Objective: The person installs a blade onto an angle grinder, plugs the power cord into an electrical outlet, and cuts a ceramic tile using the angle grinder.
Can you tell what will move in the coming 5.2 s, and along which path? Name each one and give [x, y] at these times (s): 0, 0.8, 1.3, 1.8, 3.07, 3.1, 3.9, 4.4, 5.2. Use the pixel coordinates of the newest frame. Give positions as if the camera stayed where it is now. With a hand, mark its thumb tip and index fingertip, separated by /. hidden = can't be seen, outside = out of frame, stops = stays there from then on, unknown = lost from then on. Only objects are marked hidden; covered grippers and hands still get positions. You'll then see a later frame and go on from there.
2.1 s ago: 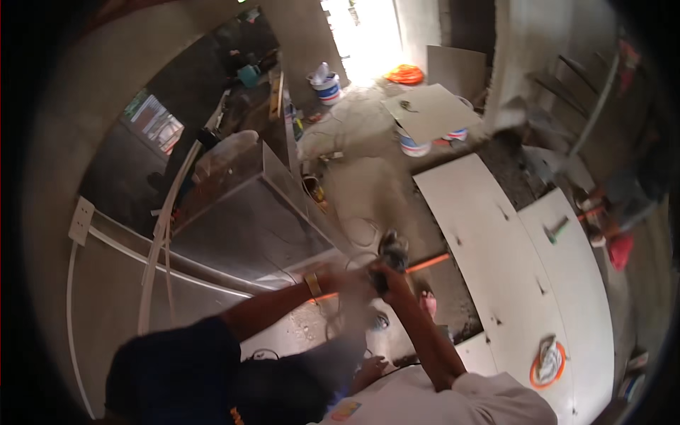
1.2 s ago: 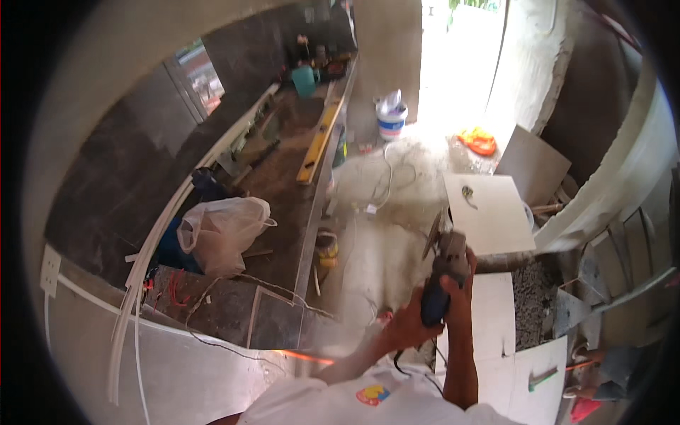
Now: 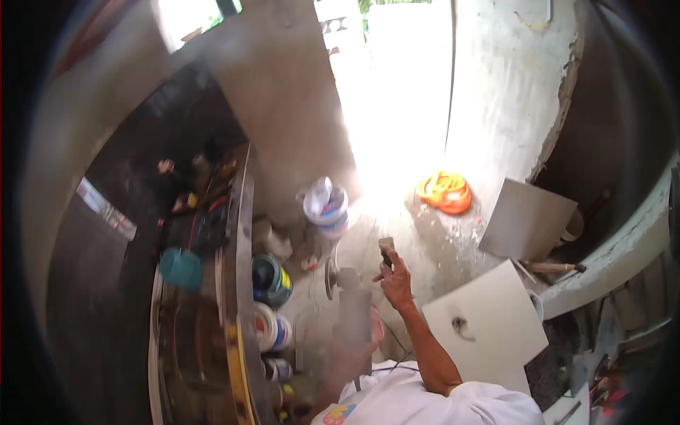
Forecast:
blue angle grinder: [354, 303] [401, 121] [427, 104] [436, 103] [456, 177] [459, 178] [470, 200] [417, 198] [343, 218]
brown grinding disc: [329, 278] [396, 107] [424, 98] [450, 92] hidden hidden [433, 228] [379, 218] [303, 229]
small metal lock nut: hidden hidden hidden hidden hidden hidden hidden [379, 227] [315, 242]
left hand: [371, 342]/[354, 321] [404, 140]/[394, 130] [428, 94]/[438, 77] [441, 94]/[460, 85] [456, 183]/[453, 197] [461, 188]/[456, 201] [424, 196]/[416, 209] [395, 209]/[374, 228] [298, 214]/[294, 225]
right hand: [383, 266]/[383, 247] [408, 109]/[409, 110] [438, 100]/[435, 101] [453, 105]/[455, 106] [469, 211]/[482, 214] [472, 212]/[484, 217] [461, 236]/[430, 240] [377, 214]/[392, 227] [314, 222]/[317, 242]

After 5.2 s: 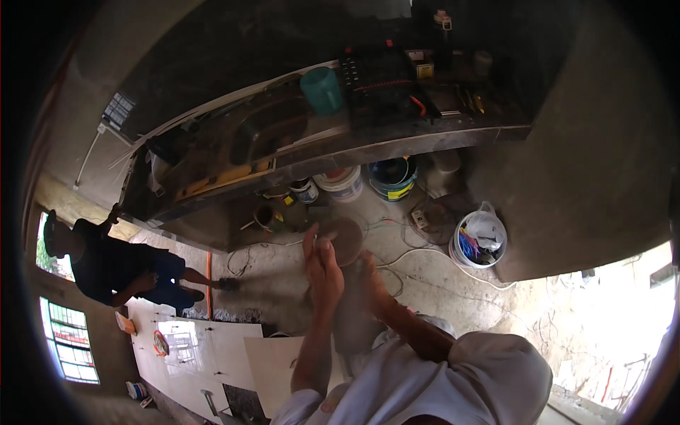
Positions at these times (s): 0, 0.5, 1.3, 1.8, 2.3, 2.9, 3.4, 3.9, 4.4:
blue angle grinder: [352, 292] [326, 269] [411, 225] [477, 190] [487, 182] [487, 189] [491, 201] [497, 221] [509, 217]
brown grinding disc: [340, 241] [337, 218] [428, 182] [486, 157] [497, 152] [501, 157] [488, 121] hidden hidden
small metal lock nut: [325, 257] [339, 217] [424, 187] [479, 163] hidden hidden hidden hidden hidden
left hand: [326, 243]/[330, 233] [311, 212]/[326, 211] [416, 170]/[419, 171] [484, 140]/[483, 145] [505, 152]/[503, 142] [495, 140]/[491, 145] [483, 121]/[485, 127] [503, 110]/[487, 100] [477, 113]/[476, 101]
right hand: [369, 251]/[346, 254] [359, 233]/[339, 230] [437, 200]/[415, 195] [494, 172]/[475, 168] [500, 169]/[484, 164] [510, 170]/[491, 165] [511, 186]/[496, 181] [521, 209]/[505, 202] [531, 212]/[516, 200]

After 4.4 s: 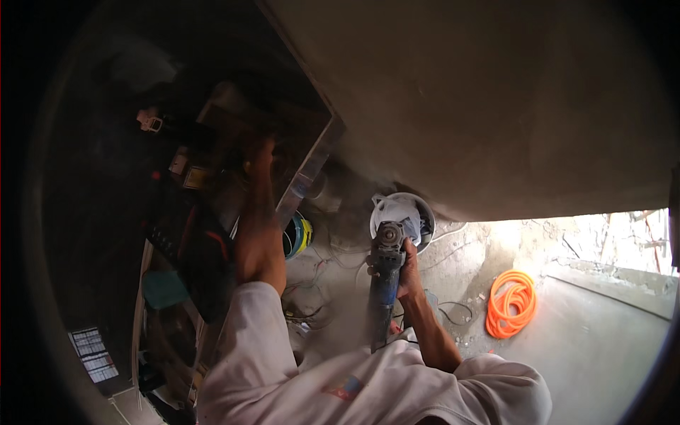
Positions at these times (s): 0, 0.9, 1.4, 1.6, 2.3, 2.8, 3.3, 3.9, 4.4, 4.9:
blue angle grinder: [385, 276] [432, 358] [532, 351] [562, 321] [605, 277] [603, 234] [607, 164] [618, 153] [618, 138] [619, 130]
metal cutting blade: hidden [442, 341] hidden hidden hidden hidden hidden hidden hidden [619, 117]
small metal lock nut: hidden hidden hidden hidden [622, 244] hidden hidden hidden [612, 104] hidden
left hand: [278, 143]/[267, 132] [443, 347]/[443, 324] [550, 338]/[562, 323] [584, 304]/[590, 291] [622, 255]/[623, 245] [626, 219]/[626, 211] [616, 146]/[616, 139] [620, 136]/[620, 130] [617, 112]/[614, 112] [609, 93]/[611, 106]
right hand: [410, 240]/[382, 239] [468, 338]/[446, 329] [556, 337]/[547, 327] [574, 305]/[566, 298] [618, 266]/[613, 255] [605, 227]/[597, 217] [612, 160]/[603, 154] [625, 148]/[616, 141] [628, 141]/[621, 131] [630, 137]/[623, 123]

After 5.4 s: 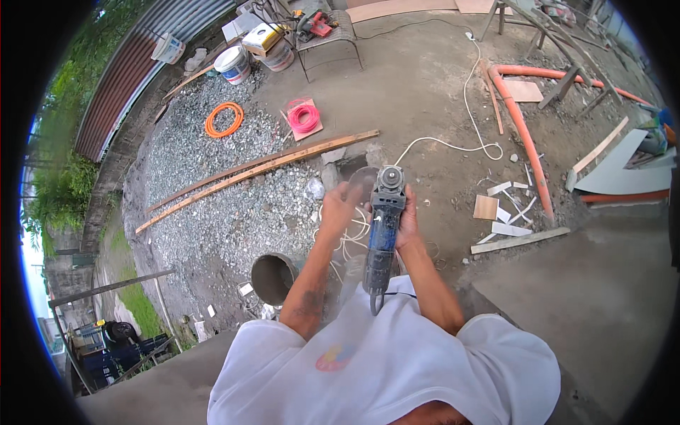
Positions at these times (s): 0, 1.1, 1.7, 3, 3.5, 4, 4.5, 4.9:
blue angle grinder: [384, 225] [426, 125] [469, 58] outside outside outside outside outside
metal cutting blade: [363, 185] [438, 89] [471, 36] outside outside outside outside outside
small metal lock nut: hidden [408, 87] [452, 25] outside hidden hidden hidden outside
left hand: [360, 188]/[360, 188] [411, 76]/[413, 77] [451, 22]/[454, 21] outside outside outside outside outside
right hand: [410, 183]/[378, 185] [457, 97]/[434, 98] [487, 44]/[466, 42] outside outside outside outside outside

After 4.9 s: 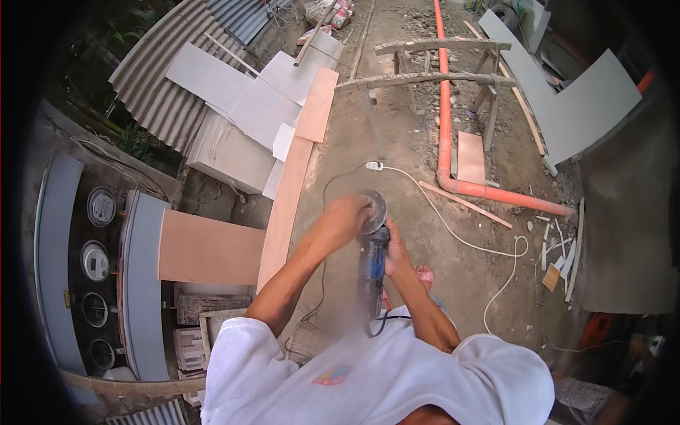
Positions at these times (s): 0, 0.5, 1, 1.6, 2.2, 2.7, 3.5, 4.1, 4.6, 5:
blue angle grinder: [373, 257] [377, 265] [367, 261] [384, 269] [433, 237] [463, 178] [410, 240] [466, 307] [498, 296] [441, 158]
metal cutting blade: [369, 210] [381, 209] hidden hidden [459, 192] [487, 130] [357, 238] [444, 353] [473, 349] [376, 144]
small metal lock nut: [367, 210] hidden hidden hidden hidden [488, 129] [357, 238] [444, 353] [472, 350] [375, 143]
black power cord with plug: hidden hidden hidden hidden [372, 294] [417, 250] [396, 276] [497, 339] [464, 334] [450, 255]
left hand: [365, 212]/[368, 204] [399, 234]/[384, 183] [395, 216]/[373, 190] [410, 216]/[409, 198] [416, 250]/[414, 248] [421, 275]/[418, 263] [401, 278]/[395, 286] [471, 331]/[472, 344] [482, 355]/[477, 352] [513, 340]/[518, 336]
right hand: [386, 218]/[367, 218] [403, 223]/[383, 223] [383, 226]/[375, 217] [417, 228]/[399, 223] [471, 207]/[456, 203] [470, 167]/[457, 166] [399, 234]/[392, 249] [469, 318]/[457, 325] [496, 307]/[486, 316] [431, 155]/[410, 165]

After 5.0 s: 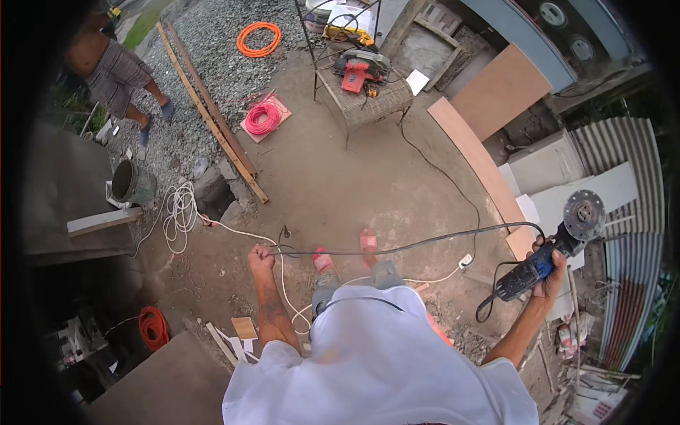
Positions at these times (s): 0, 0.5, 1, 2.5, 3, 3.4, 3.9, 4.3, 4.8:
blue angle grinder: [540, 263] [572, 316] [499, 291] [509, 286] [516, 272] [524, 235] [477, 174] [456, 157] [474, 180]
metal cutting blade: [583, 215] [609, 303] [527, 276] [523, 280] [514, 292] [518, 256] [457, 204] [431, 167] [453, 187]
small metal lock nut: [584, 214] [610, 303] [527, 276] [523, 279] [514, 291] [518, 255] [457, 204] [431, 167] [453, 187]
black power cord with plug: [393, 249] [428, 272] [488, 174] [508, 246] [501, 254] [509, 229] [515, 192] [505, 216] [447, 225]
left hand: [256, 241]/[255, 248] [305, 176]/[312, 181] [491, 173]/[487, 178] [496, 268]/[493, 268] [506, 250]/[503, 245] [507, 256]/[501, 255] [513, 223]/[511, 218] [506, 243]/[507, 245] [470, 254]/[473, 255]
right hand: [554, 251]/[548, 237] [587, 310]/[584, 307] [510, 286]/[503, 283] [517, 287]/[508, 278] [521, 277]/[511, 272] [526, 239]/[520, 236] [476, 185]/[465, 187] [449, 162]/[446, 160] [470, 184]/[468, 181]

